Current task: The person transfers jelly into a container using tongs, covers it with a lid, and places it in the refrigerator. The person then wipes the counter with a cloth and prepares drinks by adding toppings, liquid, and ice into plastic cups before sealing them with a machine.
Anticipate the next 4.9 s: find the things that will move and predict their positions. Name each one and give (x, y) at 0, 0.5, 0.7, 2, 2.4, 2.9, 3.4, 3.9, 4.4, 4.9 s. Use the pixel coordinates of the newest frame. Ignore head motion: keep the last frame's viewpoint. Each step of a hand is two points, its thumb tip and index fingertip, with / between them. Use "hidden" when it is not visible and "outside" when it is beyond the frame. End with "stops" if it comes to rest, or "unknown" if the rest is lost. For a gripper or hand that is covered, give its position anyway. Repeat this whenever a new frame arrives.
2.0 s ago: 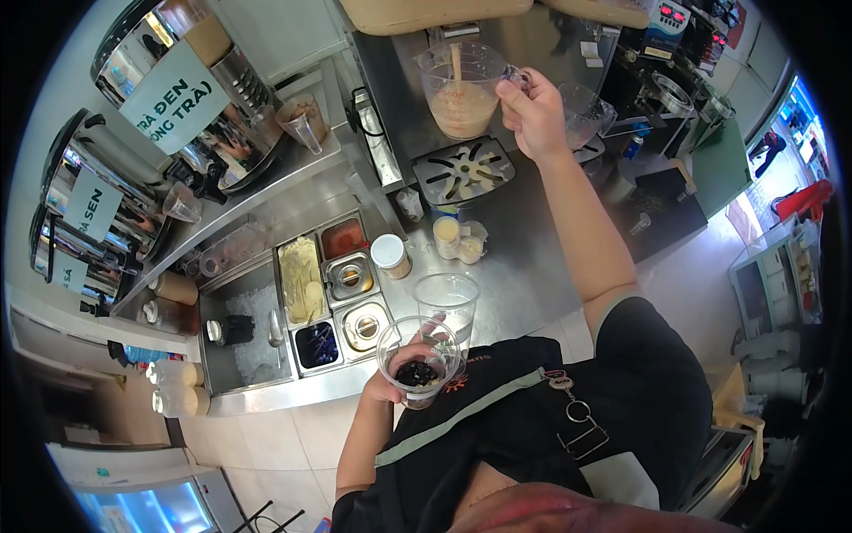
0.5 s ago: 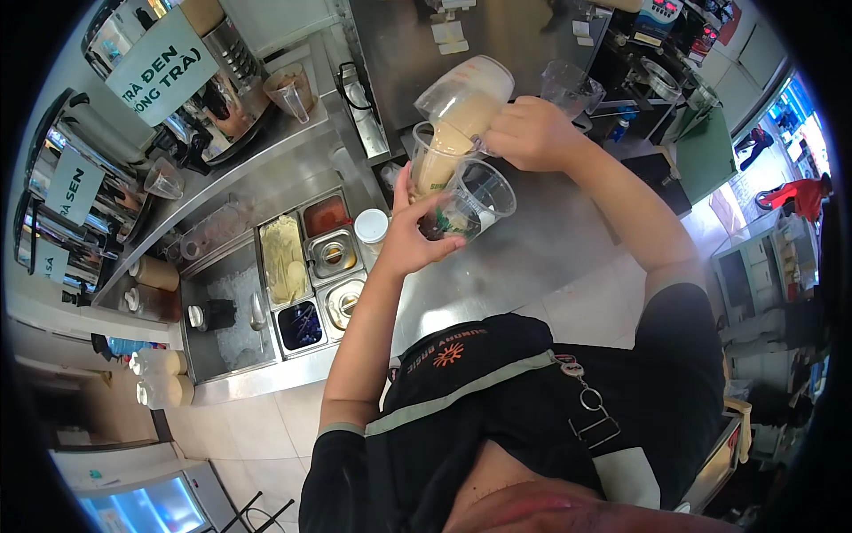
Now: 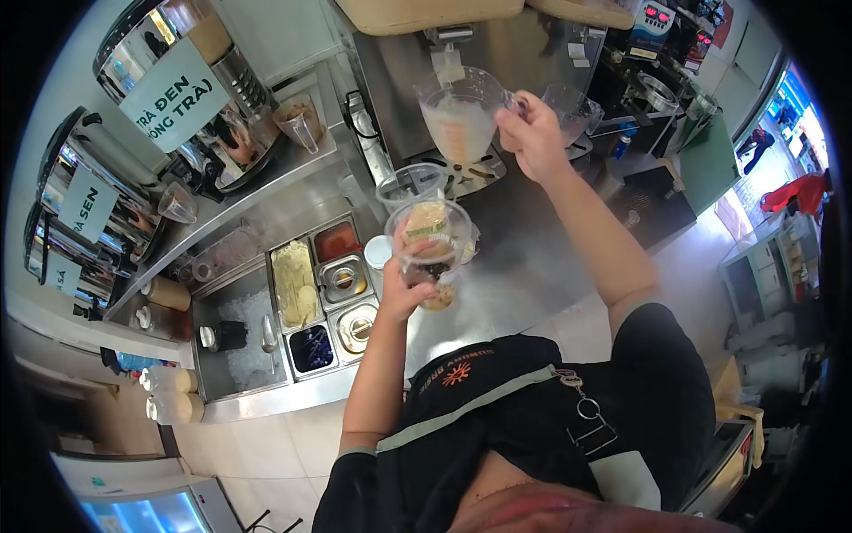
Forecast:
clear measuring pitcher: (461, 116) (443, 86) (454, 79) (460, 89) (461, 89) (463, 96) (455, 146) (444, 140) (456, 141) (254, 312)
clear plastic cup with dark and white toppings: (430, 251) (272, 292) (256, 286) (327, 364) (338, 329) (388, 223) (415, 202) (425, 203) (415, 218) (269, 495)
tall clear plastic cup: (411, 197) (318, 217) (291, 217) (341, 310) (341, 277) (351, 191) (374, 180) (381, 185) (374, 189) (263, 434)
left hand: (435, 289)/(435, 241) (262, 356)/(303, 260) (253, 338)/(277, 249) (338, 363)/(341, 341) (350, 375)/(349, 310) (404, 260)/(384, 221) (427, 231)/(398, 203) (438, 231)/(408, 205) (437, 245)/(411, 215) (295, 468)/(274, 408)
right hand: (495, 116)/(510, 121) (500, 74)/(506, 81) (501, 74)/(506, 79) (498, 79)/(513, 87) (498, 78)/(515, 87) (499, 77)/(517, 87) (480, 174)/(490, 165) (480, 183)/(480, 183) (481, 146)/(485, 147) (303, 438)/(269, 425)

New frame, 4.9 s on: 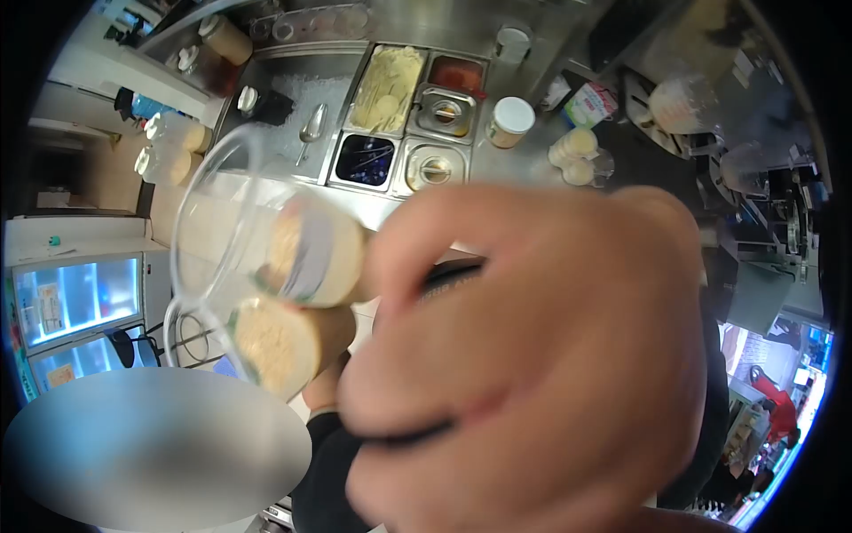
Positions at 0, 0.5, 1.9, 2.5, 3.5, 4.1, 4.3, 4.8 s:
clear plastic cup with dark and white toppings: (266, 344) (167, 359) (176, 193) (215, 164) (254, 116) (188, 99) (133, 95) (89, 120)
tall clear plastic cup: (280, 237) (199, 300) (199, 180) stops
metal ice scoop: (311, 125) (311, 125) (328, 128) (316, 128) (302, 83) (308, 66) (314, 72) (298, 68)
left hand: (328, 318)/(333, 215) (166, 362)/(176, 308) (186, 199)/(180, 179) (226, 167)/(217, 150) (260, 128)/(249, 111) (194, 112)/(197, 94) (134, 110)/(149, 83) (86, 139)/(110, 96)
right hand: (518, 337)/(479, 291) (143, 317)/(112, 300) (314, 136)/(320, 141) (307, 134)/(315, 133) (296, 61)/(301, 60) (305, 57)/(305, 59) (315, 68)/(315, 69) (295, 64)/(300, 64)

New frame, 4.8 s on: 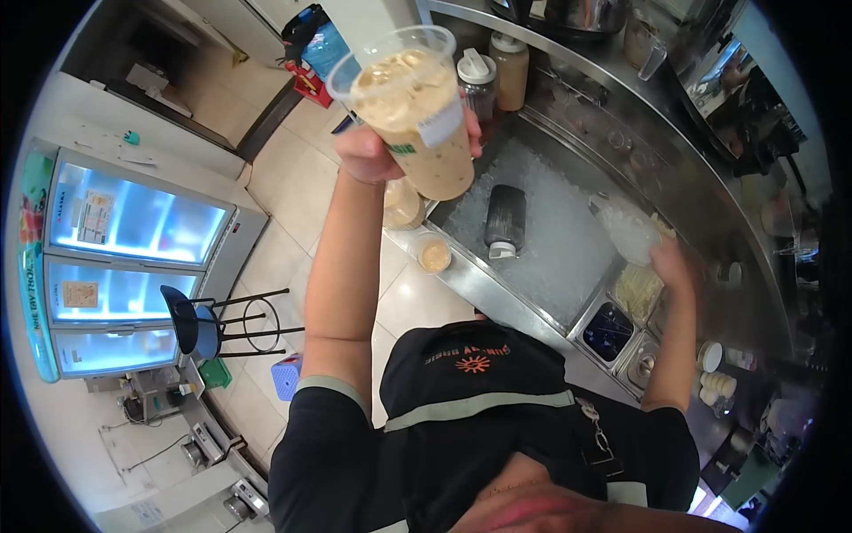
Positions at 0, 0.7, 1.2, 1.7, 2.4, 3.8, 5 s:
clear plastic cup with dark and white toppings: (413, 113) (545, 250) (544, 248) (480, 300) (484, 294) (484, 294) (681, 492)
tall clear plastic cup: (433, 253) (433, 253) (433, 253) (433, 253) (431, 251) (523, 178) (743, 364)
metal ice scoop: (628, 229) (623, 254) (622, 266) (557, 264) (577, 221) (622, 198) hidden
left hand: (364, 148)/(463, 88) (548, 274)/(540, 232) (554, 274)/(544, 230) (486, 299)/(479, 275) (441, 274)/(399, 241) (533, 196)/(518, 160) unknown
right hand: (652, 251)/(644, 240) (666, 263)/(656, 251) (663, 271)/(656, 264) (553, 257)/(551, 261) (559, 228)/(556, 230) (633, 180)/(637, 172) outside/(723, 524)

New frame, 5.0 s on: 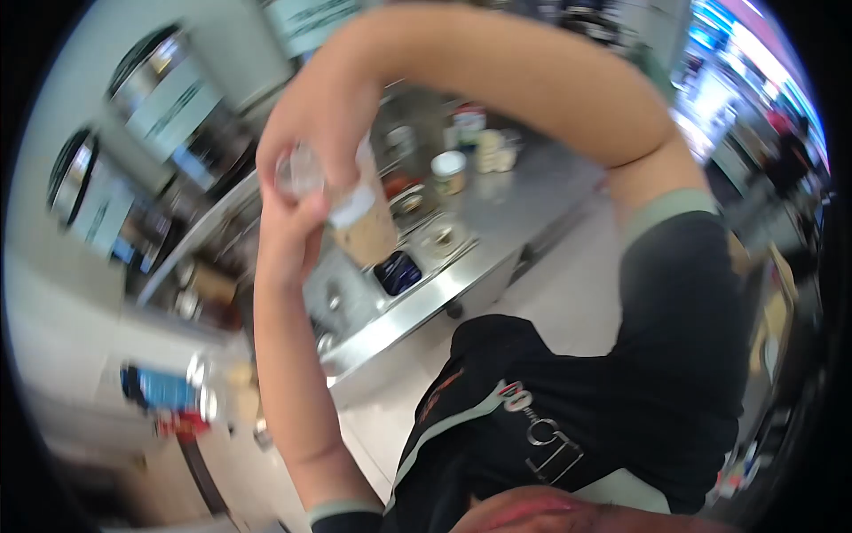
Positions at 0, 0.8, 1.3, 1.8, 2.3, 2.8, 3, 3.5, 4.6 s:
tall clear plastic cup: (300, 173) (299, 316) (304, 365) (304, 365) (304, 365) (304, 365) (304, 365) (301, 365) (356, 277)
metal jelly spoon: hidden hidden (398, 271) (398, 271) (396, 271) (395, 261) (392, 262) (392, 263) (403, 243)

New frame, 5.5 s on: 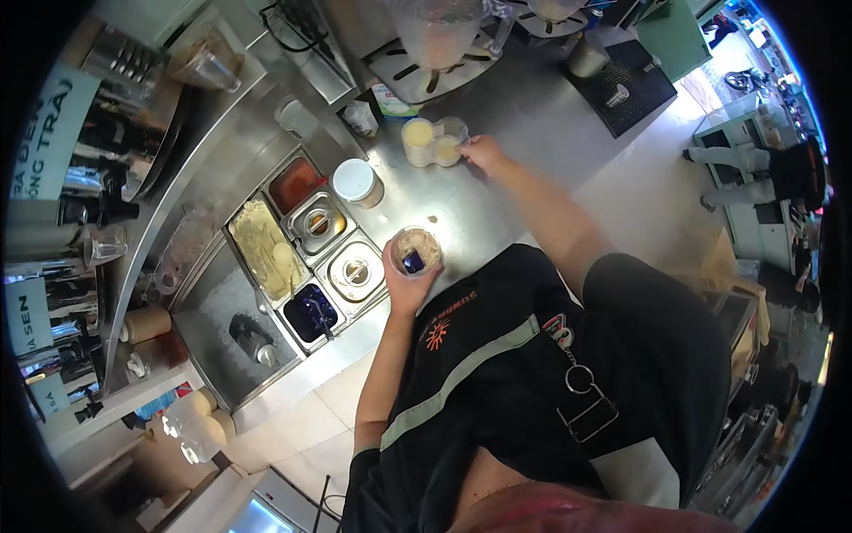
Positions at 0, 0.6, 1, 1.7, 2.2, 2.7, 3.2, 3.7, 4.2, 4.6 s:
tall clear plastic cup: (415, 252) (436, 240) (439, 244) (439, 244) (439, 244) (439, 244) (439, 244) (439, 244) (439, 244) (444, 255)
small plastic pudding cup: (449, 151) (526, 142) (502, 177) (507, 184) (449, 229) (436, 239) (434, 234) (426, 232) (465, 202) (579, 397)
left hand: (441, 266)/(399, 238) (452, 265)/(409, 228) (404, 322)/(373, 290) (397, 315)/(375, 282) (458, 249)/(434, 210) (437, 257)/(420, 229) (435, 257)/(419, 227) (428, 255)/(409, 221) (442, 275)/(395, 232) (454, 253)/(433, 221)
right hand: (455, 148)/(460, 151) (521, 149)/(522, 135) (508, 173)/(495, 163) (516, 192)/(498, 184) (471, 232)/(444, 229) (449, 257)/(418, 224) (452, 252)/(417, 221) (457, 248)/(423, 207) (471, 215)/(464, 183) (580, 399)/(582, 398)

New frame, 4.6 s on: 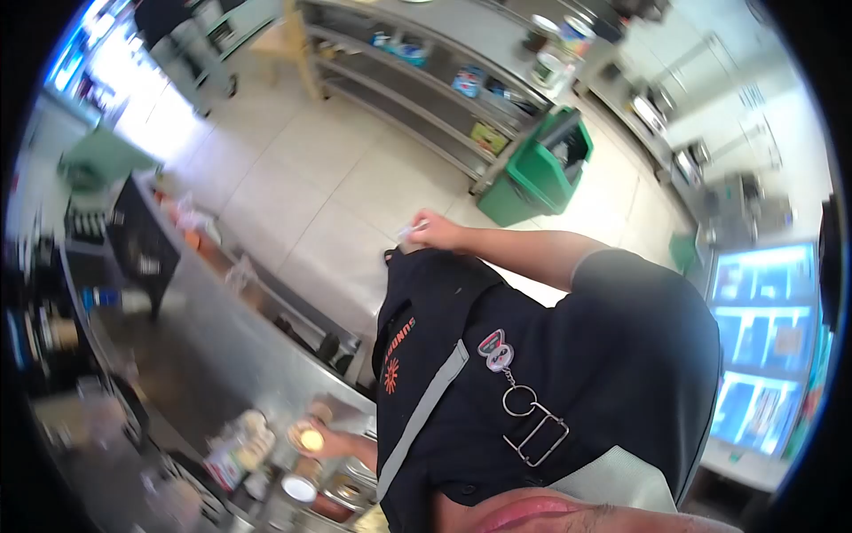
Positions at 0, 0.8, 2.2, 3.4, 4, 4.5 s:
clear plastic cup with dark and white toppings: hidden hidden (40, 295) (79, 204) (104, 235) (105, 228)
tall clear plastic cup: (311, 432) (266, 237) hidden (37, 244) (41, 252) hidden
left hand: (309, 419)/(294, 439) (270, 213)/(230, 237) (33, 291)/(29, 319) (76, 203)/(62, 227) (102, 231)/(92, 245) (104, 220)/(90, 232)
right hand: (410, 239)/(413, 228) (527, 162)/(527, 160) unknown

